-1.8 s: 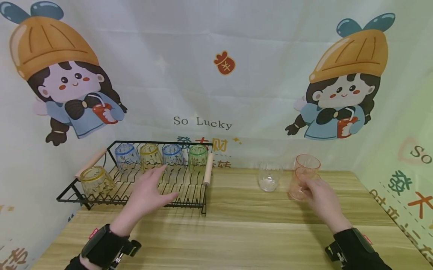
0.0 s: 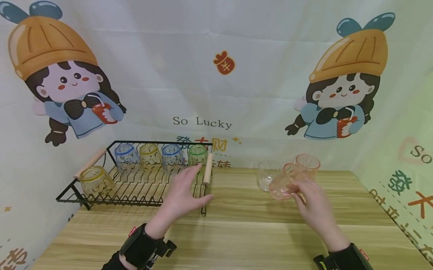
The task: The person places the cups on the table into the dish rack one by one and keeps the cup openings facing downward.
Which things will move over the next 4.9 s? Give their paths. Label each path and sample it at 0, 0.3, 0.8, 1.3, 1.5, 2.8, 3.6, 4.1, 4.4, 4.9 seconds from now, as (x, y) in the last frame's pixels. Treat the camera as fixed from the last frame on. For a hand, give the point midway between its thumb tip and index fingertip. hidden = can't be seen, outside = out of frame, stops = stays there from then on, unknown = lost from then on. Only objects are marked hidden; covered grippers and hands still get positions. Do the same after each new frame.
pink glass cup: (285, 182) (280, 181) (271, 181) (267, 180) (265, 179) (252, 176) (248, 178) (248, 177) (247, 177) (243, 178)
left hand: (202, 176) (205, 177) (210, 177) (213, 178) (215, 177) (229, 177) (229, 175) (229, 176) (229, 176) (225, 176)
right hand: (280, 187) (277, 188) (269, 188) (266, 186) (265, 186) (255, 185) (250, 189) (250, 189) (249, 186) (251, 184)

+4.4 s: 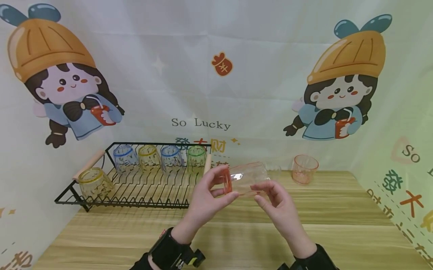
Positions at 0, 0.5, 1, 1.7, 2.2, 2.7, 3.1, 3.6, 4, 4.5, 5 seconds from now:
pink glass cup: (246, 178) (241, 179) (233, 177) (221, 175) (212, 174) (202, 172) (190, 170) (182, 170) (175, 169) (166, 168) (160, 170)
left hand: (227, 177) (224, 176) (216, 175) (206, 173) (199, 170) (191, 168) (181, 165) (173, 164) (167, 163) (159, 162) (154, 162)
right hand: (247, 187) (249, 185) (254, 184) (259, 182) (262, 182) (265, 181) (268, 181) (271, 181) stops

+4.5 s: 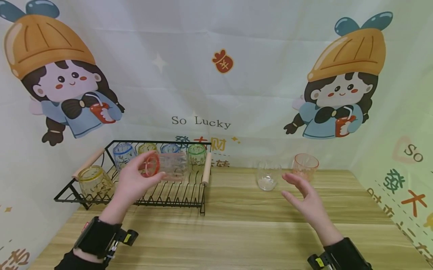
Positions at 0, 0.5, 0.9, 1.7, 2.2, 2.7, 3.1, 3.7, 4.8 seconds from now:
pink glass cup: (166, 167) (160, 168) (155, 169) (145, 173) (135, 176) (131, 178) (130, 178) stops
left hand: (159, 160) (153, 160) (149, 162) (141, 163) (135, 166) (132, 165) stops
right hand: (273, 179) (274, 179) (276, 179) (277, 180) (279, 179) (280, 175) (279, 173) (275, 171) (270, 171)

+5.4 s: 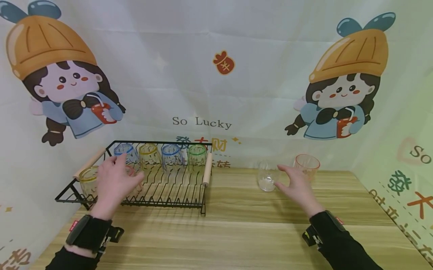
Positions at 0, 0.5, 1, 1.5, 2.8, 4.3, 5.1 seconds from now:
clear glass cup: (269, 177) (269, 177) (269, 177) (269, 176) (271, 176) (258, 170) (247, 167)
left hand: (136, 161) (142, 162) (152, 164) (161, 168) (181, 172) (198, 170) (210, 169)
right hand: (268, 171) (264, 172) (261, 173) (257, 174) (262, 174) (256, 175) (251, 172)

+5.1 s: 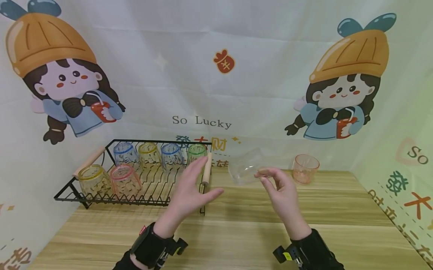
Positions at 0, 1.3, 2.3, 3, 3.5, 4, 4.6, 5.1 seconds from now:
clear glass cup: (247, 167) (237, 167) (236, 167) (230, 169) (221, 171) (212, 172) (203, 171) (195, 171)
left hand: (210, 169) (218, 166) (221, 166) (216, 168) (210, 167) (202, 168) (193, 167) (187, 166)
right hand: (251, 172) (244, 172) (244, 170) (249, 169) (257, 170) (263, 172) (269, 173) (274, 174)

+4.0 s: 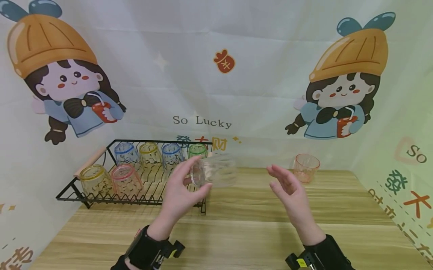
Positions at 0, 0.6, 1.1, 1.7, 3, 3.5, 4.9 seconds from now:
clear glass cup: (213, 172) (204, 171) (196, 170) (188, 168) (172, 169) (169, 171) (162, 179)
left hand: (202, 167) (194, 167) (188, 165) (182, 161) (166, 161) (166, 162) (166, 168)
right hand: (263, 172) (270, 172) (274, 173) (281, 173) (288, 177) (289, 178) (296, 173)

